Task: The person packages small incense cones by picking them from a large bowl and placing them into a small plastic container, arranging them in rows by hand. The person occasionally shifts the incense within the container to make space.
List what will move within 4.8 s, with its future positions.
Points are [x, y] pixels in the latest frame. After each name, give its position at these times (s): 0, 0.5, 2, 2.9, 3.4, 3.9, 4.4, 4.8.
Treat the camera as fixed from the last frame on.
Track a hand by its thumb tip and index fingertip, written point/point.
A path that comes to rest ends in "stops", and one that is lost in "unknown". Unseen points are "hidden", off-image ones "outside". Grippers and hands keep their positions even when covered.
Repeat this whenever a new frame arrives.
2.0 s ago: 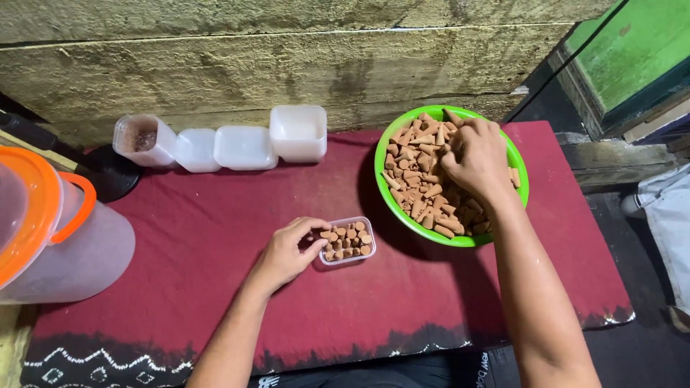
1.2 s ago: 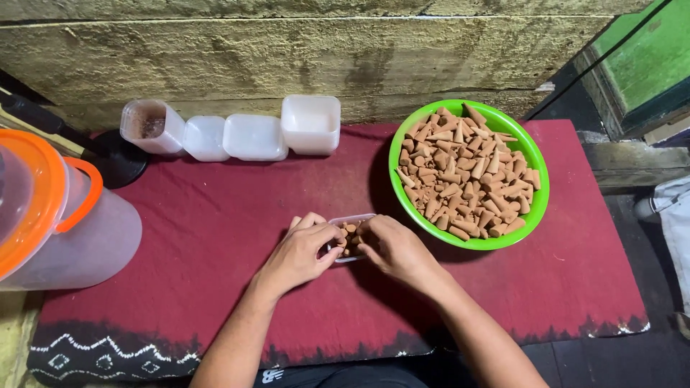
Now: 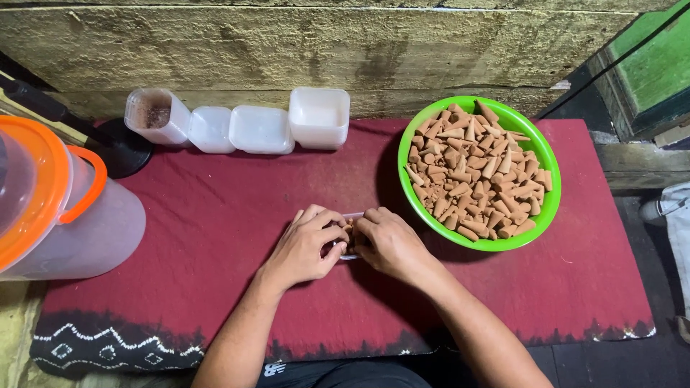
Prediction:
small clear plastic container: [349, 236] [350, 236] [367, 239] stops
left hand: [342, 246]/[342, 244] [342, 248]/[343, 245] [470, 201]/[468, 195] [377, 247]/[377, 246] [376, 250]/[375, 248] [356, 236]/[355, 238] [331, 221]/[341, 216] [381, 213]/[399, 214]
right hand: [360, 254]/[362, 238] [358, 251]/[358, 234] [524, 203]/[518, 201] [526, 205]/[519, 207] [525, 204]/[519, 206] [526, 205]/[519, 207] [528, 204]/[523, 212] [531, 201]/[522, 207]

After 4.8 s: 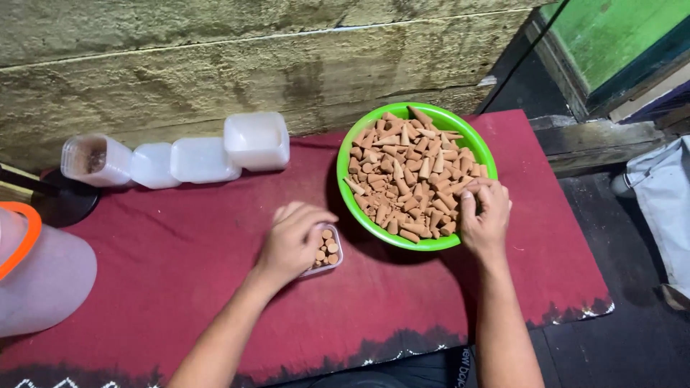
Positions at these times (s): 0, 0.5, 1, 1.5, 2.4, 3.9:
tan incense cone: hidden hidden hidden [325, 166] [260, 242] hidden
tan incense cone: hidden hidden hidden [436, 168] [408, 199] hidden
left hand: [318, 223]/[335, 222] [434, 177]/[424, 159] [428, 174]/[427, 157] [325, 162]/[330, 155] [251, 245]/[266, 234] [293, 276]/[291, 273]
right hand: [468, 192]/[461, 198] [468, 194]/[458, 192] [440, 169]/[441, 158] [437, 168]/[444, 165] [413, 204]/[415, 196] [309, 272]/[312, 264]

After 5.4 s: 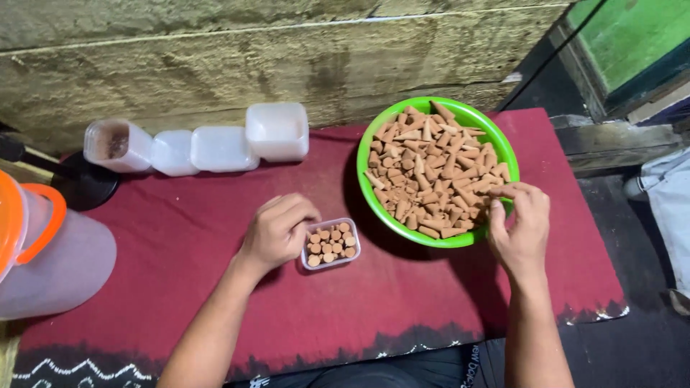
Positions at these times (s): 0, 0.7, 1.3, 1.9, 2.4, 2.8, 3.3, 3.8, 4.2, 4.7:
pale tan incense cone: [374, 181] [375, 180] [371, 216] [337, 244] [343, 244] [343, 241] hidden hidden hidden hidden
left hand: [301, 214]/[317, 219] [361, 174]/[365, 167] [356, 211]/[360, 210] [324, 243]/[328, 240] [325, 247]/[328, 238] [305, 228]/[309, 225] [305, 229]/[308, 226] [303, 229]/[309, 226] [302, 229]/[308, 220] [300, 227]/[307, 219]
right hand: [497, 202]/[494, 192] [491, 204]/[477, 199] [421, 237]/[424, 216] [345, 252]/[343, 235] [354, 247]/[355, 234] [342, 260]/[342, 253] [335, 262]/[335, 254] stops

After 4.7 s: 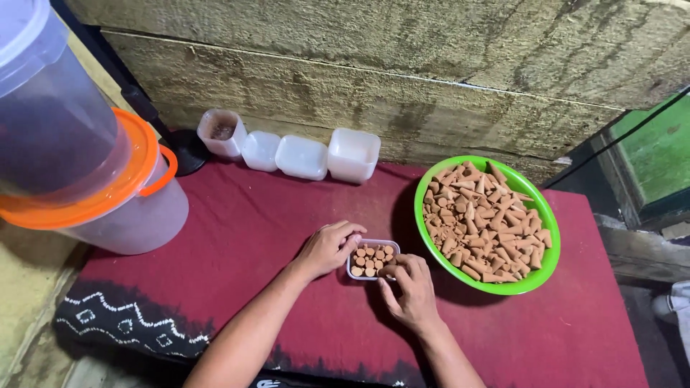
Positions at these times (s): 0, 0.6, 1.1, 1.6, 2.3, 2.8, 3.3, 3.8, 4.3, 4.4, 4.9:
left hand: [357, 236]/[363, 232] [364, 264]/[370, 242] [366, 285]/[375, 269] [366, 282]/[377, 271] [367, 280]/[376, 259] [361, 274]/[364, 271] [338, 233]/[328, 250] [381, 292]/[393, 261] [381, 283]/[395, 259] [381, 281]/[395, 259] [378, 276]/[392, 261]
right hand: [379, 279]/[385, 272] [386, 282]/[388, 270] [384, 283]/[383, 276] [384, 281]/[387, 276] [384, 280]/[385, 272] [388, 281]/[384, 274] [425, 275]/[424, 266] [400, 276]/[400, 258] [398, 274]/[392, 270] stops

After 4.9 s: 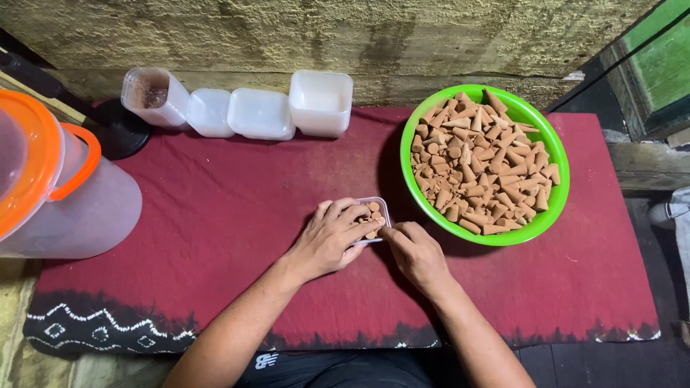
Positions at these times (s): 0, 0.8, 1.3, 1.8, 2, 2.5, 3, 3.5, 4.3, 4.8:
pale tan incense cone: hidden hidden hidden hidden hidden hidden [378, 229] [389, 180] [375, 191] [372, 197]
left hand: [365, 244]/[378, 226] [357, 249]/[350, 238] [356, 251]/[356, 230] [352, 241]/[359, 227] [353, 242]/[360, 228] [357, 248]/[360, 233] [370, 239]/[371, 226] [387, 189]/[385, 165] [376, 198]/[378, 182] [379, 200]/[381, 190]
right hand: [390, 235]/[379, 234] [381, 243]/[377, 239] [382, 238]/[377, 239] [399, 240]/[393, 232] [398, 242]/[392, 233] [385, 245]/[380, 236] [387, 246]/[386, 231] [401, 192]/[401, 167] [392, 198]/[395, 194] [391, 206]/[392, 205]

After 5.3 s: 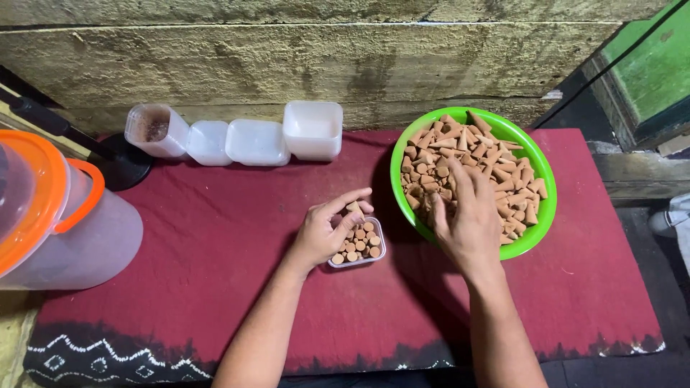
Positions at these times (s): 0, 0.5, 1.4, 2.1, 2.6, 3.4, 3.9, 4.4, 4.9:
pale tan incense cone: [355, 209] [363, 226] hidden [375, 252] stops
left hand: [359, 211]/[370, 191] [371, 239]/[374, 187] [347, 268]/[348, 254] [322, 260]/[313, 279] [417, 184]/[417, 181] [464, 144]/[464, 142] [487, 147]/[488, 137] [416, 136]/[447, 123] [278, 232]/[283, 209]
right hand: [438, 195]/[453, 157] [372, 235]/[364, 220] [365, 259]/[367, 256] [395, 274]/[391, 264] [527, 203]/[524, 198] [516, 207]/[508, 200] stops

